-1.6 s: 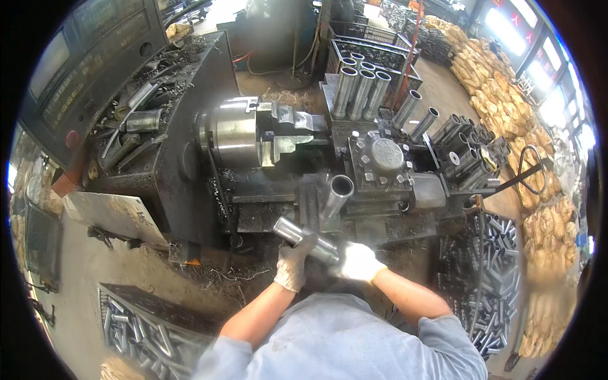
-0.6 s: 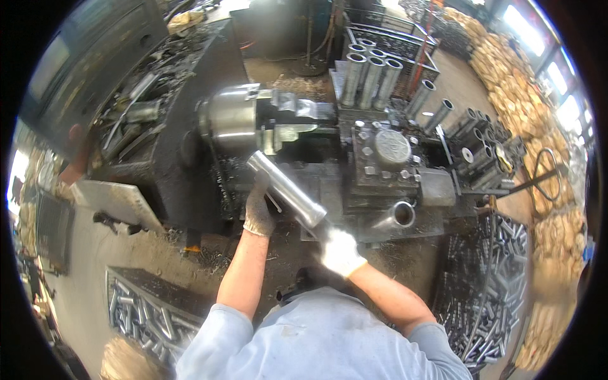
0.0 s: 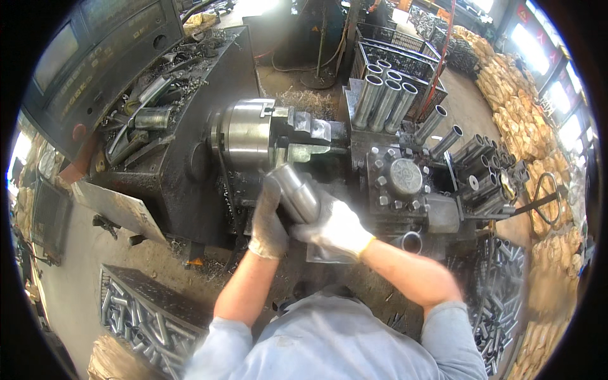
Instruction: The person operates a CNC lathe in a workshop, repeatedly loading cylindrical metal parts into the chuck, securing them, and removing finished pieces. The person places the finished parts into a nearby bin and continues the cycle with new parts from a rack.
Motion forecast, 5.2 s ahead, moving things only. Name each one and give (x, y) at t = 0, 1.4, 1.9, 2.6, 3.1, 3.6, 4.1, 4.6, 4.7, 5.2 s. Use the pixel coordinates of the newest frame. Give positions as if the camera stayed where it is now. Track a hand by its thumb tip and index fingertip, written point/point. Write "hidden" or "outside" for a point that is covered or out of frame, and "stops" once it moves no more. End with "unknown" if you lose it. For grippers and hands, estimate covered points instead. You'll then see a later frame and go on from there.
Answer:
steel tube: (409, 244) (409, 244) (409, 244) (409, 244) (396, 247) (429, 123) (369, 132) (456, 215) (442, 245) (380, 286)
steel tube: (293, 190) (334, 144) (339, 142) (330, 143) (337, 140) stops
left hand: (265, 180)/(295, 169) (179, 276)/(194, 275) (176, 276)/(187, 278) (175, 274)/(186, 279) (176, 275)/(186, 280) (175, 276)/(185, 280) (181, 269)/(187, 270) (115, 122)/(97, 101) (113, 110)/(96, 92) (297, 315)/(291, 311)
right hand: (294, 231)/(313, 200) (340, 162)/(343, 147) (347, 161)/(345, 148) (332, 162)/(341, 150) (407, 254)/(409, 238) (441, 142)/(442, 131) (391, 141)/(383, 128) (433, 240)/(441, 214) (420, 270)/(428, 248) (378, 305)/(377, 282)

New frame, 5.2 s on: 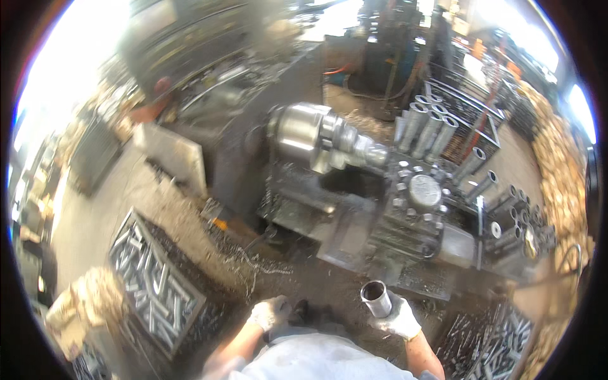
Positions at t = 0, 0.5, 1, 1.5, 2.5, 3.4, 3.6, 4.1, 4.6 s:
steel tube: (376, 299) (248, 331) outside outside outside stops
steel tube: hidden hidden hidden hidden hidden hidden hidden outside (135, 314)
left hand: (291, 306)/(287, 301) outside/(235, 377) outside outside unknown
right hand: (368, 320)/(375, 299) (259, 351)/(258, 338) outside outside unknown

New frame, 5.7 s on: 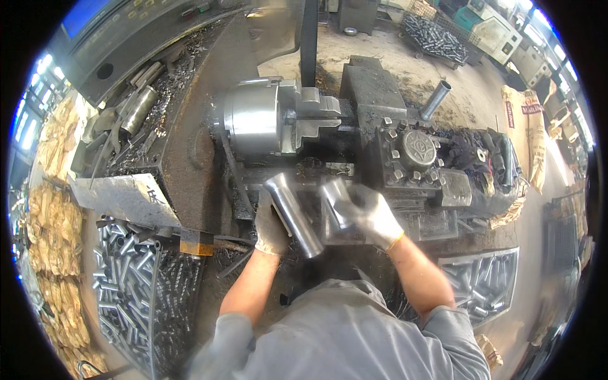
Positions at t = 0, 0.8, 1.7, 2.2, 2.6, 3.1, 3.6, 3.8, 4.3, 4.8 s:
steel tube: (293, 215) (348, 117) (331, 118) (343, 114) (343, 114) (343, 114) hidden hidden hidden hidden
left hand: (260, 187)/(290, 185) (313, 198)/(306, 176) (196, 261)/(202, 261) (193, 261)/(199, 261) (216, 208)/(198, 179) (199, 68)/(187, 35) outside outside outside outside
right hand: (336, 210)/(340, 204) (369, 135)/(360, 117) (351, 128)/(342, 107) (433, 151)/(432, 122) (431, 183)/(427, 155) (369, 238)/(355, 214) (282, 341)/(274, 337) (278, 360)/(271, 357) outside (151, 335)/(151, 328)

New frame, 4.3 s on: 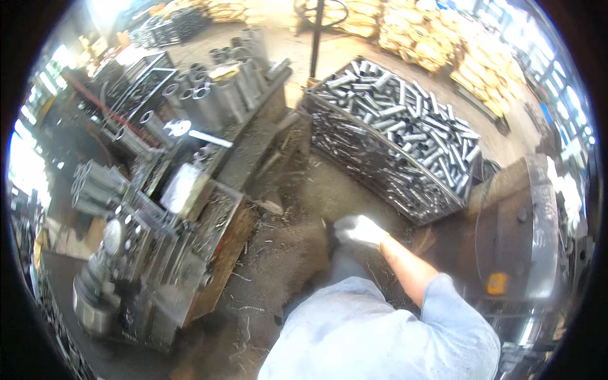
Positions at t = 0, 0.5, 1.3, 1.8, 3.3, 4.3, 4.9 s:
steel tube: (106, 257) (106, 257) (106, 257) (106, 257) (106, 257) (108, 255) (114, 238)
steel tube: hidden hidden (386, 134) (389, 102) (177, 346) (146, 284) (140, 288)
steel tube: hidden hidden hidden hidden (191, 263) (177, 268) (177, 268)
left hand: (186, 347)/(185, 353) (306, 234)/(302, 236) (359, 157)/(356, 160) (380, 128)/(363, 117) (202, 326)/(190, 330) (174, 274)/(156, 267) (146, 307)/(135, 309)
right hand: (340, 235)/(337, 227) (390, 142)/(391, 143) (377, 146)/(380, 152) (383, 118)/(388, 116) (198, 265)/(200, 246) (121, 250)/(112, 243) (131, 217)/(128, 206)

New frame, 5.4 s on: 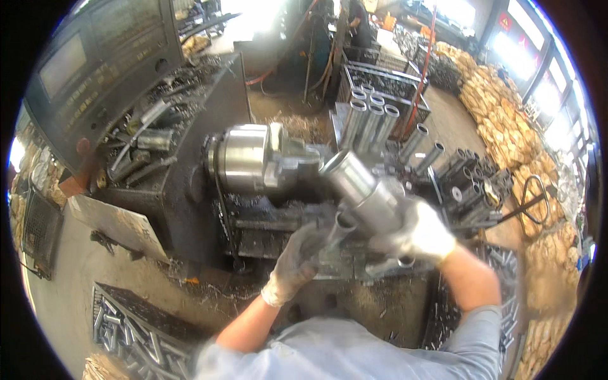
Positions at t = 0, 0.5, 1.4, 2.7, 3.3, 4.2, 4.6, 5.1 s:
steel tube: (359, 188) (319, 268) (387, 259) (388, 259) (388, 259) (388, 259) (388, 259) (372, 267)
steel tube: (389, 267) (389, 267) (308, 284) (331, 164) (323, 167) stops
split metal clamping sleeve: (372, 203) (304, 278) (291, 293) (333, 165) hidden hidden hidden hidden
left hand: (322, 269)/(311, 223) (295, 258)/(307, 254) (287, 266)/(297, 260) (246, 280)/(248, 276) (173, 298)/(187, 299) (125, 157)/(108, 137) (184, 220)/(178, 206) (297, 366)/(290, 362)
right hand: (376, 238)/(378, 212) (322, 297)/(324, 291) (372, 281)/(376, 269) (350, 167)/(346, 157) (334, 179)/(326, 167) (440, 241)/(447, 227) (430, 272)/(434, 258) (359, 273)/(364, 265)

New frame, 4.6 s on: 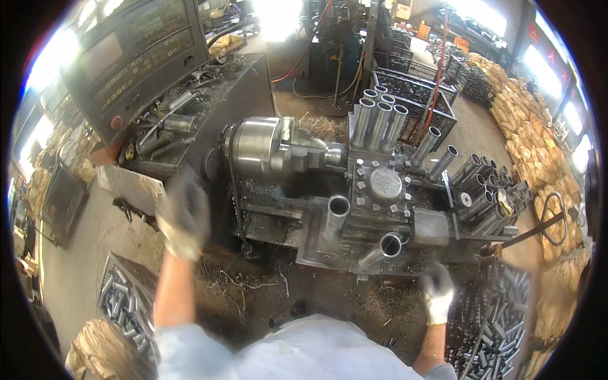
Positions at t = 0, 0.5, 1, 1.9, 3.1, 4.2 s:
steel tube: (380, 252) (364, 259) outside hidden hidden hidden
left hand: (193, 189)/(190, 176) (282, 354)/(277, 349) outside outside unknown
right hand: (428, 277)/(434, 263) (354, 267)/(361, 260) outside unknown

